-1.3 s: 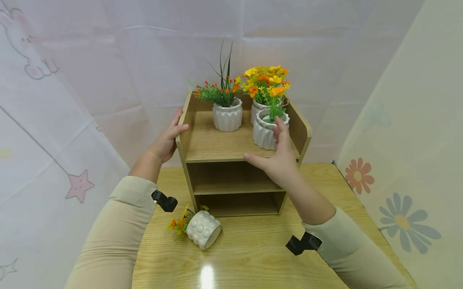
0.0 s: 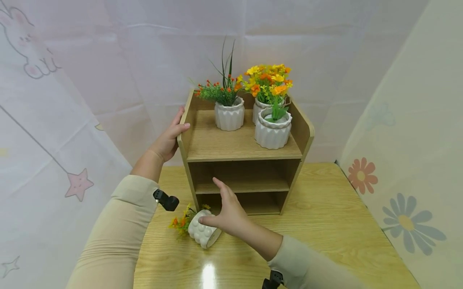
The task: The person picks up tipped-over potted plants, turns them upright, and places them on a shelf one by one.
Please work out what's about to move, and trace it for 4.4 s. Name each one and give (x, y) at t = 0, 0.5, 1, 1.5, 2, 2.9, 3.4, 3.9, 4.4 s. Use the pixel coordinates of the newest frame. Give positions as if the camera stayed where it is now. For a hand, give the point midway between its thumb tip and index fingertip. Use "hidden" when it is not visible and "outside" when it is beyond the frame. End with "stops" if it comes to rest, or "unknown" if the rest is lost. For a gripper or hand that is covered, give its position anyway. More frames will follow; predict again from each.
right hand: (209, 199) (206, 208) (201, 215) (199, 222) (198, 224) (201, 226) (203, 227) (207, 229) (214, 230)

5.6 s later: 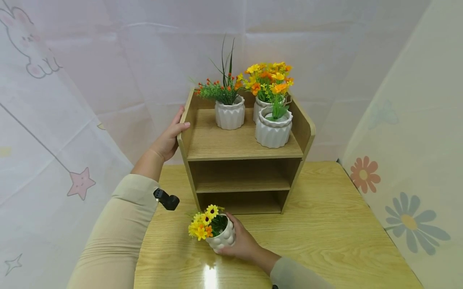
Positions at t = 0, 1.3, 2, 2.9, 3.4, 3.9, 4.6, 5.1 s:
white bumpy pot with yellow daisies: (218, 231) (227, 236) (227, 237) (230, 230) (232, 210) (235, 193) (234, 165) (227, 140)
right hand: (227, 232) (236, 240) (237, 240) (238, 233) (240, 212) (242, 195) (242, 167) (235, 137)

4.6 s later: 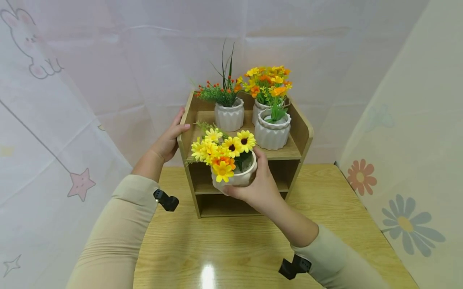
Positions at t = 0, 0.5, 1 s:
white bumpy pot with yellow daisies: (233, 166) (227, 141) (220, 131)
right hand: (241, 168) (234, 138) (229, 128)

